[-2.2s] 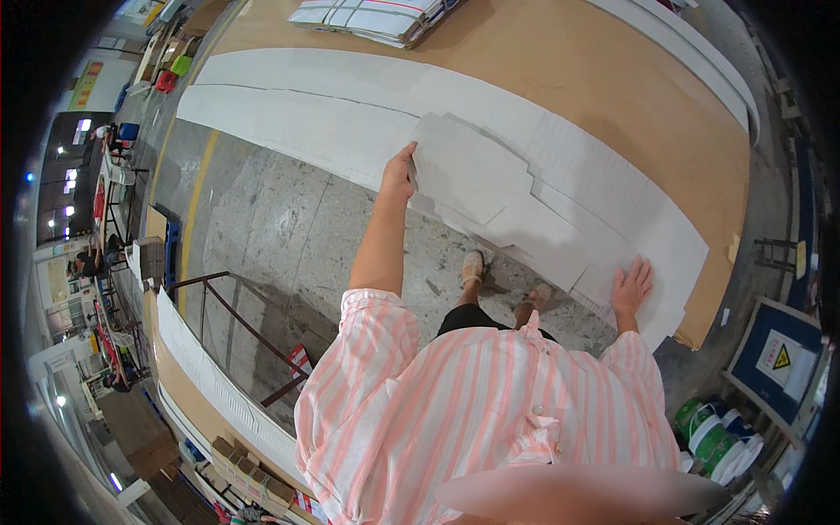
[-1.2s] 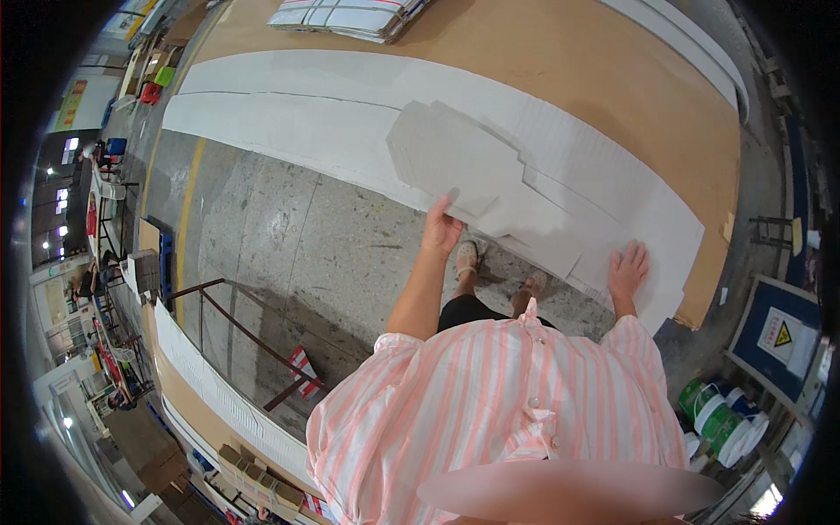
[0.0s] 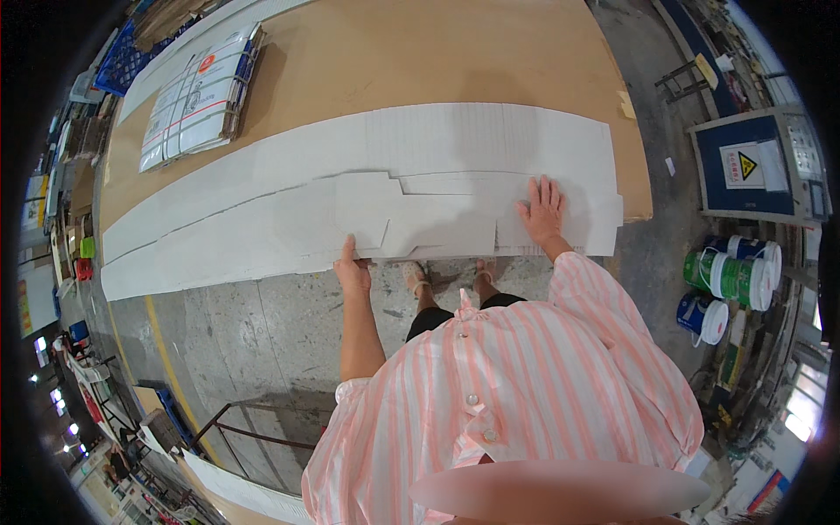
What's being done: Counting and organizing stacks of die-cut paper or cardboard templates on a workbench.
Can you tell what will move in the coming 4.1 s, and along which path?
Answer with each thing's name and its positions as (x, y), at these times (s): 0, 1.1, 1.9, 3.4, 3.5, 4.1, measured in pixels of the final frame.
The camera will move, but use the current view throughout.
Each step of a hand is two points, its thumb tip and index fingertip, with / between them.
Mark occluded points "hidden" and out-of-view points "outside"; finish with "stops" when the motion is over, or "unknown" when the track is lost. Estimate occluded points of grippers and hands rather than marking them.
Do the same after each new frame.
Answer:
stack of white die-cut cardboard templates: (444, 218) (426, 212) (439, 217) stops
left hand: (349, 240)/(353, 239) (312, 240)/(317, 233) (363, 237)/(369, 233) (333, 232)/(333, 231) (329, 232)/(335, 231) (322, 239)/(312, 236)

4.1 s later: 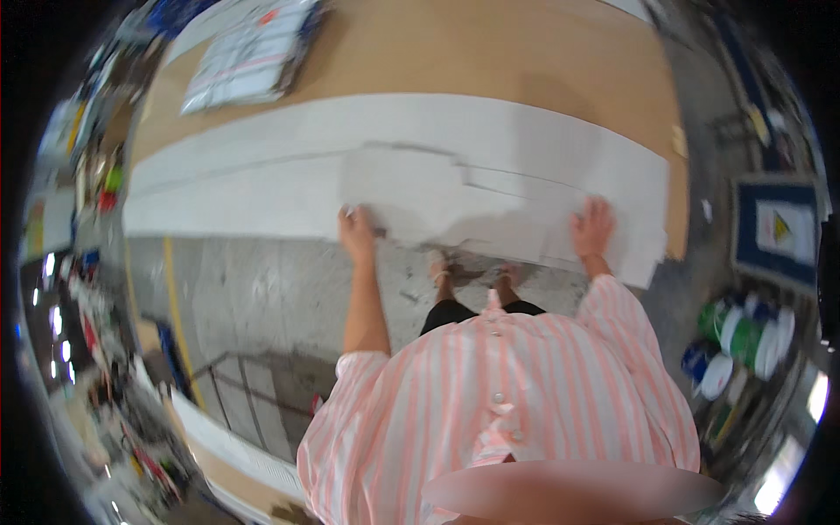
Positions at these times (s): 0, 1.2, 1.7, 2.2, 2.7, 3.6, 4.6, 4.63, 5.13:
stack of white die-cut cardboard templates: (488, 214) (493, 212) (493, 213) (504, 211) (504, 220) (500, 219) (502, 219) (504, 217) (539, 209)
left hand: (365, 208)/(355, 204) (373, 192)/(372, 193) (376, 190)/(374, 189) (394, 190)/(397, 190) (391, 190)/(393, 195) (381, 188)/(388, 190) (396, 190)/(394, 183) (403, 191)/(402, 181) (507, 121)/(517, 109)
right hand: (576, 218)/(593, 200) (580, 217)/(598, 198) (579, 218)/(597, 199) (580, 217)/(599, 200) (575, 219)/(595, 201) (574, 219)/(593, 200) (575, 220)/(595, 203) (575, 220)/(595, 203) (618, 272)/(634, 281)

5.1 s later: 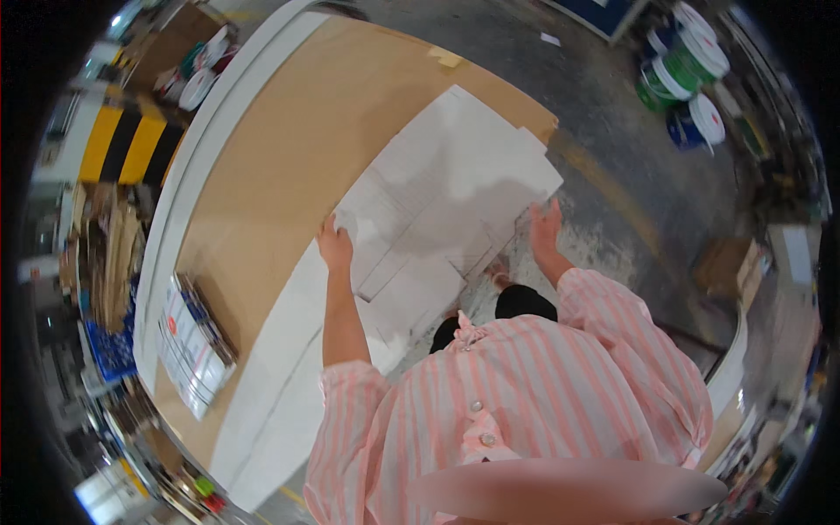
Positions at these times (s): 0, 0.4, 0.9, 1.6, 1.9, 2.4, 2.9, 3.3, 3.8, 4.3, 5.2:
stack of white die-cut cardboard templates: (430, 243) (436, 261) (426, 262) (406, 275) (393, 283) (388, 310) (389, 318) (370, 332) (364, 344) (359, 356) (339, 375)
left hand: (339, 229)/(333, 214) (363, 168)/(366, 157) (351, 164)/(354, 153) (321, 204)/(327, 194) (296, 241)/(300, 237) (303, 262)/(303, 245) (333, 318)/(339, 308) (317, 339)/(324, 333) (307, 341)/(315, 334) (309, 358)/(316, 354) (296, 382)/(302, 380)
right hand: (525, 205)/(546, 190) (521, 239)/(501, 229) (506, 240)/(493, 236) (495, 284)/(478, 278) (455, 311)/(434, 295) (468, 309)/(452, 296) (435, 323)/(432, 307) (416, 353)/(410, 337) (421, 356)/(420, 339) (396, 376)/(387, 355) (377, 396)/(369, 377)

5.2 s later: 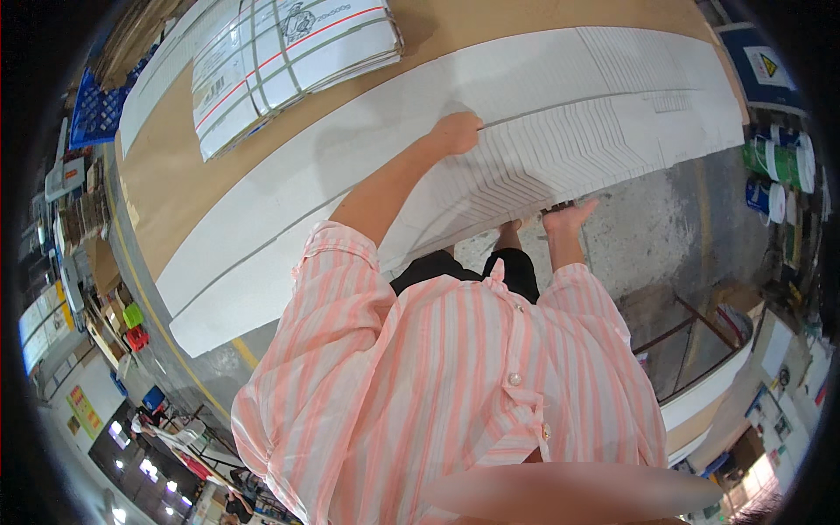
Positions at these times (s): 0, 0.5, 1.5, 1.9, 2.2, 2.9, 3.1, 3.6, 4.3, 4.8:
stack of white die-cut cardboard templates: (558, 151) (550, 153) (543, 155) (537, 159) (535, 158) (539, 155) (539, 155) (540, 153) (528, 162) (495, 174)
left hand: (472, 133)/(475, 136) (463, 133)/(472, 129) (432, 158)/(433, 155) (427, 181)/(430, 178) (442, 182)/(443, 177) (436, 180)/(439, 186) (436, 178)/(434, 184) (433, 177)/(429, 182) (419, 155)/(424, 152) (386, 169)/(400, 166)
right hand: (597, 195)/(569, 177) (599, 191)/(569, 175) (578, 214)/(582, 207) (569, 206)/(578, 192) (566, 205)/(576, 191) (573, 203)/(579, 191) (574, 203)/(579, 192) unknown

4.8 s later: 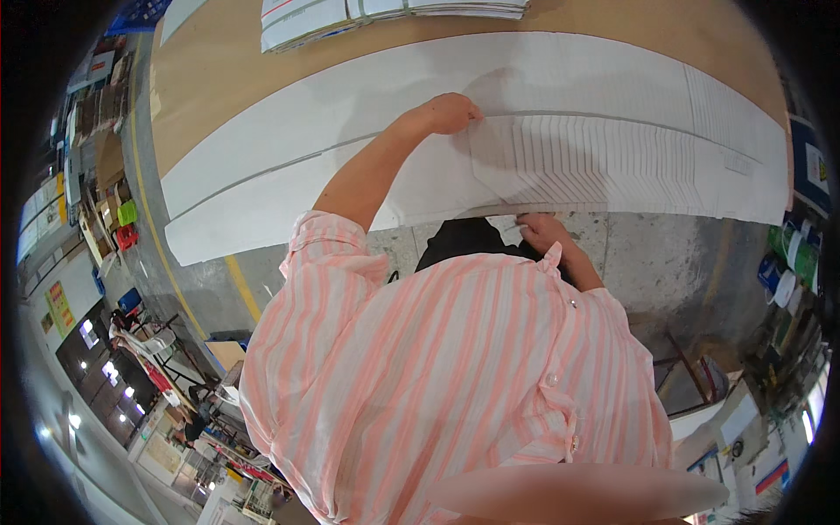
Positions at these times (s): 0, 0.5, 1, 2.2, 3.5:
stack of white die-cut cardboard templates: (571, 163) (541, 162) (515, 160) (493, 166) (588, 159)
left hand: (464, 118)/(477, 120) (438, 122)/(445, 121) (396, 131)/(409, 129) (363, 147)/(376, 140) (546, 105)/(549, 104)
right hand: (526, 232)/(525, 228) (497, 238)/(489, 223) (463, 253)/(454, 239) (394, 263)/(384, 240) (548, 226)/(546, 221)

